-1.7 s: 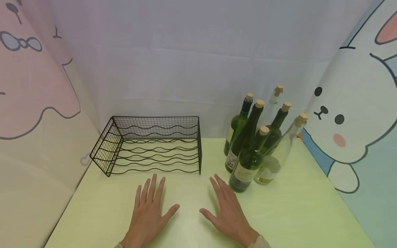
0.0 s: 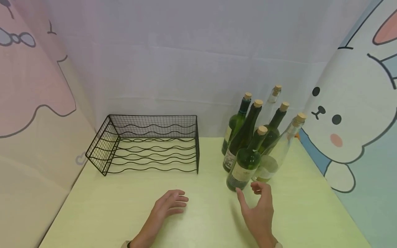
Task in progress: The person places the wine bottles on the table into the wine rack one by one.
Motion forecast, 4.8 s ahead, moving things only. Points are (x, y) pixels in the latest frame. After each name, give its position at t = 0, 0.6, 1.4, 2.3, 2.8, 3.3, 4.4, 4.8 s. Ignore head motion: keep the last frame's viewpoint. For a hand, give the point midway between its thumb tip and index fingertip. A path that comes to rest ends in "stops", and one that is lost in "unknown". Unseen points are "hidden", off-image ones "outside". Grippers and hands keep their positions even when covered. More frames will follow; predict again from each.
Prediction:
green wine bottle with white and grey label: (245, 165) (245, 165) (246, 166) (247, 172) (245, 174) (244, 174) (238, 181) (234, 186)
left hand: (180, 193) (196, 188) (204, 189) (198, 191) (194, 192) (193, 195) (192, 196) (196, 197)
right hand: (245, 187) (242, 172) (235, 174) (237, 180) (239, 184) (242, 184) (245, 190) (243, 193)

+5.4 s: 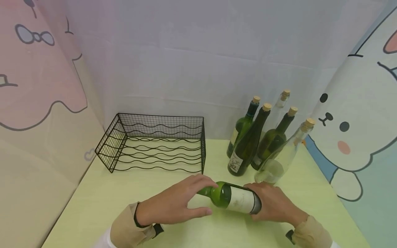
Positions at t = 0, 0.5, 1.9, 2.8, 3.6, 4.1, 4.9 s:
green wine bottle with white and grey label: (232, 198) (231, 204) (225, 214) (218, 216) (211, 216) (202, 215) (186, 213)
left hand: (214, 200) (210, 202) (203, 227) (194, 226) (187, 228) (177, 229) (158, 230)
right hand: (246, 202) (248, 207) (247, 216) (241, 218) (237, 208) (230, 185) (216, 162)

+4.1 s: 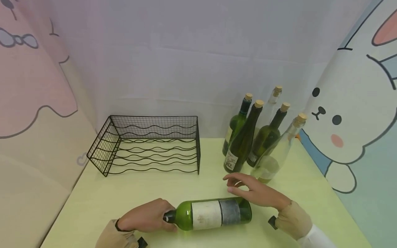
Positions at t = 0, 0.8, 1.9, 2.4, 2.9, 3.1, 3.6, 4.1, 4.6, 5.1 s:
green wine bottle with white and grey label: (198, 215) (182, 214) (157, 210) (153, 204) (155, 195) (157, 192) (164, 185) (171, 184) (180, 181) (183, 177)
left hand: (174, 230) (154, 232) (137, 234) (133, 230) (137, 223) (139, 220) (148, 214) (158, 216) (177, 216) (184, 211)
right hand: (225, 184) (211, 161) (197, 146) stops

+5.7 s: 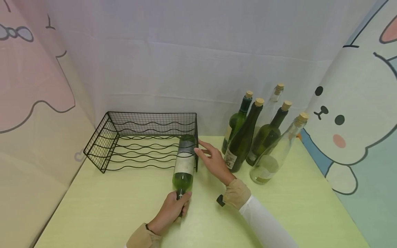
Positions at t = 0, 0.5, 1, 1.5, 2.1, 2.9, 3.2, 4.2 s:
green wine bottle with white and grey label: (184, 167) (185, 159) (186, 154) stops
left hand: (189, 198) (191, 186) (192, 179) (189, 181) (189, 181) (191, 181) (188, 181) (187, 181)

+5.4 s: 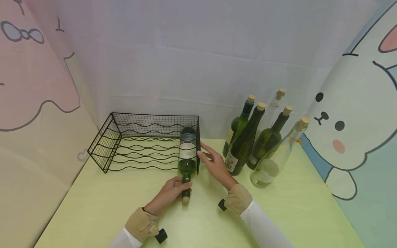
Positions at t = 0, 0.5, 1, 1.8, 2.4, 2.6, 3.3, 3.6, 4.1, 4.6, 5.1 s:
clear wine bottle with white and gold label: (277, 158) (277, 158) (277, 158) (277, 158) (277, 158) (280, 163) (299, 183) (289, 186) (272, 184) (260, 186) (249, 189)
left hand: (188, 182) (176, 179) (168, 179) (220, 198) (219, 197) (219, 197) (216, 199) (210, 197) (205, 197) (208, 200) (217, 192)
right hand: (199, 147) (208, 165) unknown

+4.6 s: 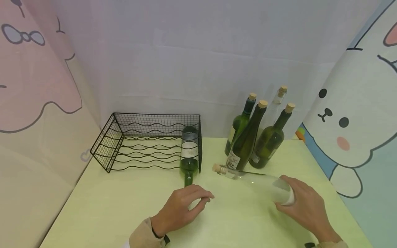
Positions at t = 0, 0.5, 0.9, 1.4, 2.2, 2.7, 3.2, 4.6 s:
clear wine bottle with white and gold label: (262, 185) (251, 188) (245, 193) (241, 197) (240, 200) (236, 200) (227, 198) (176, 186)
left hand: (210, 200) (219, 191) (219, 196) (221, 204) (215, 212) (210, 212) (196, 210) (144, 207)
right hand: (278, 191) (275, 191) (272, 192) (265, 195) (263, 199) (260, 200) (265, 190) (224, 162)

